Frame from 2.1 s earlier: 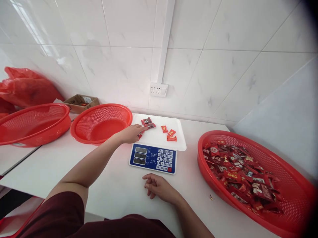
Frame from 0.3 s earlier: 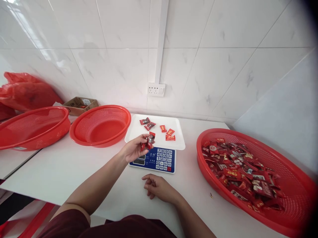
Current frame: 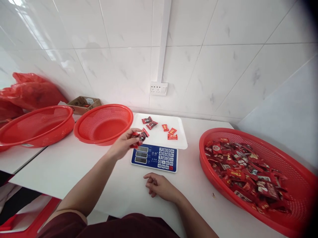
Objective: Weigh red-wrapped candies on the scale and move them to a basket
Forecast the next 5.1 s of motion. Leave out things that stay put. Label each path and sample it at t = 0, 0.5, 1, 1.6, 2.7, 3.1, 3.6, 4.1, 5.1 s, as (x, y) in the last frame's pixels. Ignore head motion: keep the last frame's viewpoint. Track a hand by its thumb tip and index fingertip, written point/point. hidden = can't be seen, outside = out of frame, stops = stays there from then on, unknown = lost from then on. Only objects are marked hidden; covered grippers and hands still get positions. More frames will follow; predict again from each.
dark red wrapped candies: (140, 137) (109, 119) hidden hidden (101, 136) stops
pair of dark red candies: (150, 122) (150, 122) (150, 122) (152, 121) (103, 126) stops
bunch of small orange-red candies: (170, 133) (170, 133) (170, 133) (170, 133) (176, 135) (174, 133) (130, 113) hidden hidden
left hand: (140, 138)/(140, 131) (112, 119)/(103, 107) (145, 123)/(144, 115) (151, 125)/(154, 120) (177, 136)/(177, 134) (172, 134)/(175, 134) (130, 115)/(135, 114) (136, 148)/(137, 144) (161, 181)/(167, 182)
right hand: (147, 185)/(143, 179) (147, 184)/(143, 179) (147, 184)/(143, 179) (148, 185)/(143, 180) (147, 187)/(143, 180) (147, 187)/(143, 180) (147, 189)/(143, 181) (190, 169)/(183, 159) (255, 145)/(253, 142)

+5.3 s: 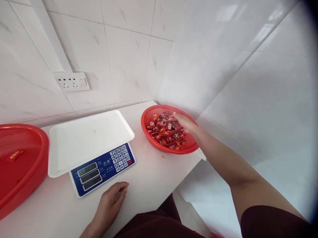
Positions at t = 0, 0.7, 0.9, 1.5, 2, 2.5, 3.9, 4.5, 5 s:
red candy with white label: hidden hidden hidden hidden (163, 117) (98, 130) (83, 134) stops
red and black wrapped candy: hidden hidden hidden hidden (169, 115) (105, 124) (105, 139) (98, 148) (98, 148)
left hand: (126, 190)/(133, 186) (127, 189)/(130, 187) (127, 189)/(129, 187) (127, 190)/(131, 187) (126, 190)/(132, 188) (126, 193)/(134, 189) (13, 216)/(16, 205) (127, 194)/(131, 192) (130, 195)/(133, 192)

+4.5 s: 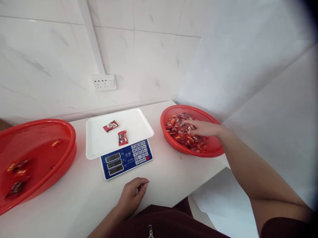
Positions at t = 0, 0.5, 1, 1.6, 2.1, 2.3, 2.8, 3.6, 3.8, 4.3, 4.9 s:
red candy with round emblem: hidden hidden hidden hidden hidden hidden (137, 123) (112, 134) stops
small orange-red candy: hidden hidden hidden hidden (175, 109) (152, 111) (129, 120) (117, 123) stops
small orange-red candy: hidden hidden hidden hidden hidden hidden hidden (134, 115) (136, 122) (131, 135) (131, 135)
left hand: (146, 185)/(149, 184) (148, 186)/(151, 185) (148, 189)/(152, 188) (147, 192)/(153, 188) (148, 197)/(155, 190) (149, 197)/(156, 190) (150, 198)/(155, 190) (150, 198)/(155, 190) (149, 198)/(154, 190) (148, 196)/(155, 190) (148, 189)/(153, 186)
right hand: (186, 131)/(180, 122) (168, 127)/(167, 122) (177, 118)/(175, 118) (168, 117)/(170, 118) (169, 110)/(171, 111) (151, 110)/(152, 111) (123, 117)/(125, 117) (124, 115)/(126, 117) (123, 116)/(125, 116) (167, 121)/(163, 120) (181, 135)/(182, 138)

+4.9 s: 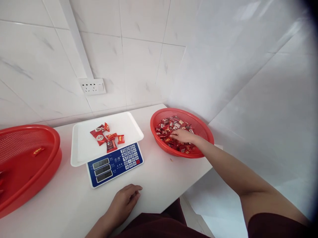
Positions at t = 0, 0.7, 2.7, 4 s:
slim orange-red candy: (169, 139) (169, 130) (112, 138) (112, 138)
left hand: (137, 194)/(143, 191) (137, 197)/(145, 193) (138, 199)/(147, 191) (130, 174)/(131, 171)
right hand: (170, 138)/(172, 141) (171, 131)/(173, 132) (179, 131)/(178, 130) (147, 161)/(147, 151)

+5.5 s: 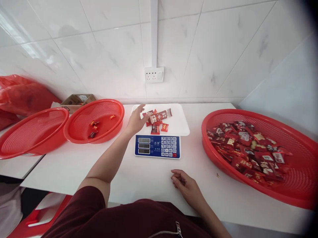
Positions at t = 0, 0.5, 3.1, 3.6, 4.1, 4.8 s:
left hand: (149, 114)/(146, 106) (141, 147)/(138, 141) unknown

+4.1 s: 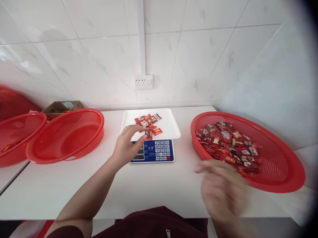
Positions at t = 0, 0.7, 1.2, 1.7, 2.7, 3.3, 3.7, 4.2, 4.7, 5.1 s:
red and black wrapped candy: (148, 134) (148, 135) (105, 113) (82, 137) stops
red candy with round emblem: (141, 127) (141, 127) (141, 127) (141, 127) (141, 127) (136, 127) (116, 132) (85, 141) stops
small orange-red candy: (148, 117) (148, 117) (148, 117) (148, 117) (148, 117) (148, 117) (148, 117) (145, 114) (84, 147) (84, 147)
left hand: (143, 133)/(144, 130) (147, 132)/(154, 134) (109, 118)/(105, 115) (110, 126)/(105, 126) (109, 114)/(109, 109) (138, 130)/(140, 119) (111, 121)/(108, 111) (146, 115)/(148, 114) (131, 122)/(132, 120) (152, 127)/(153, 127)
right hand: (192, 176)/(189, 165) (154, 181)/(150, 178) (156, 182)/(151, 178) (156, 180)/(151, 177) (156, 180)/(151, 177) (156, 180)/(151, 177) (156, 180)/(151, 177) (156, 179)/(151, 177) (156, 179)/(151, 177) (157, 174)/(153, 172)

